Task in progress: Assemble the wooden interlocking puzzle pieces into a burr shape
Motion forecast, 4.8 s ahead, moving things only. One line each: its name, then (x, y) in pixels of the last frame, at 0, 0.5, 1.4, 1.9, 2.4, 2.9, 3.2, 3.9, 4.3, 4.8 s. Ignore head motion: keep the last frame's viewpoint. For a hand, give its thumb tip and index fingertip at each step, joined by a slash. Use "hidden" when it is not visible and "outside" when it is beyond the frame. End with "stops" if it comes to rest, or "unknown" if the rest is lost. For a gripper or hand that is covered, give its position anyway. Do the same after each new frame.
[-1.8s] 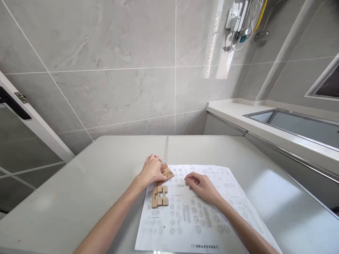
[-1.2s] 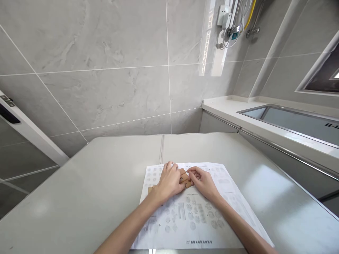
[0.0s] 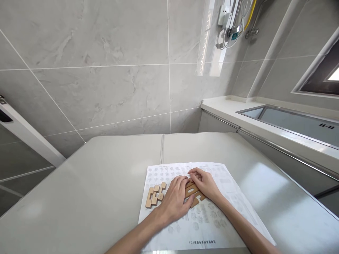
flat wooden puzzle piece with side notch: (198, 200) (198, 199) (198, 200) (199, 200) (199, 202) (198, 190) (198, 183) (198, 178) stops
flat wooden puzzle piece with closed slot: (192, 190) (193, 190) (192, 192) (193, 191) (194, 193) (182, 175) (183, 174) (186, 174) stops
left hand: (194, 195)/(193, 181) (188, 191)/(191, 182) (191, 193)/(191, 191) (191, 193)/(191, 190) (194, 195)/(191, 196) (180, 176)/(184, 181) (183, 178)/(188, 174) (187, 182)/(189, 167) stops
right hand: (190, 174)/(188, 176) (191, 172)/(190, 174) (202, 187)/(203, 191) (204, 199)/(204, 194) (206, 205)/(207, 197) (199, 191)/(205, 197) (199, 182)/(205, 191) (201, 177)/(202, 187) (201, 178)/(202, 188) (200, 179)/(200, 189)

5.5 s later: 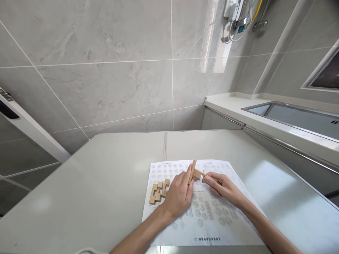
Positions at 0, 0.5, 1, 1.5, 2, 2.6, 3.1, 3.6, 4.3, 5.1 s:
flat wooden puzzle piece with side notch: (202, 176) (202, 176) (200, 179) (197, 177) (207, 165) (206, 164) (212, 166) (206, 170) (204, 173) (204, 180)
flat wooden puzzle piece with closed slot: (192, 172) (193, 173) (196, 176) (197, 176) (207, 164) (206, 165) (210, 163) (208, 167) (206, 170) (204, 178)
darker flat wooden puzzle piece with side notch: hidden hidden hidden hidden (190, 178) (193, 181) (200, 177) (201, 176) (203, 179) (205, 180)
left hand: (192, 182)/(194, 164) (193, 183)/(197, 164) (197, 183)/(201, 169) (195, 183)/(200, 172) (191, 183)/(188, 177) (192, 183)/(189, 184) (192, 175)/(196, 181) (194, 175)/(199, 179) stops
right hand: (204, 176)/(204, 186) (205, 176)/(207, 188) (199, 182)/(196, 188) (197, 184)/(196, 191) (209, 167)/(205, 174) (209, 167)/(205, 174) (213, 164)/(214, 176) (208, 172)/(209, 182) (208, 176)/(210, 188) (207, 183)/(208, 194)

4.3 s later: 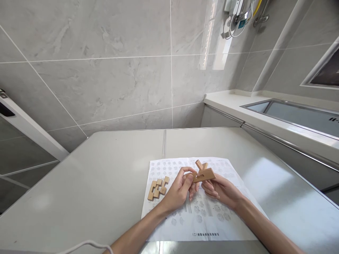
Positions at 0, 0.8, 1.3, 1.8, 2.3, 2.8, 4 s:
flat wooden puzzle piece with side notch: (203, 170) (203, 177) (204, 181) (205, 186) (203, 183) (204, 184) (207, 167)
flat wooden puzzle piece with closed slot: (204, 167) (202, 175) (203, 179) (204, 185) (203, 182) (204, 184) (207, 166)
darker flat wooden puzzle piece with side notch: (201, 176) (204, 177) (206, 179) (208, 184) (207, 180) (208, 182) (209, 167)
left hand: (194, 174)/(197, 175) (196, 176)/(198, 177) (197, 177)/(197, 180) (201, 180)/(201, 186) (199, 177)/(198, 183) (202, 179)/(201, 188) (198, 176)/(201, 184)
right hand: (207, 173)/(208, 185) (206, 180)/(207, 191) (208, 191)/(207, 196) (208, 194)/(203, 202) (209, 198)/(209, 207) (210, 197)/(210, 207) (207, 177)/(206, 186)

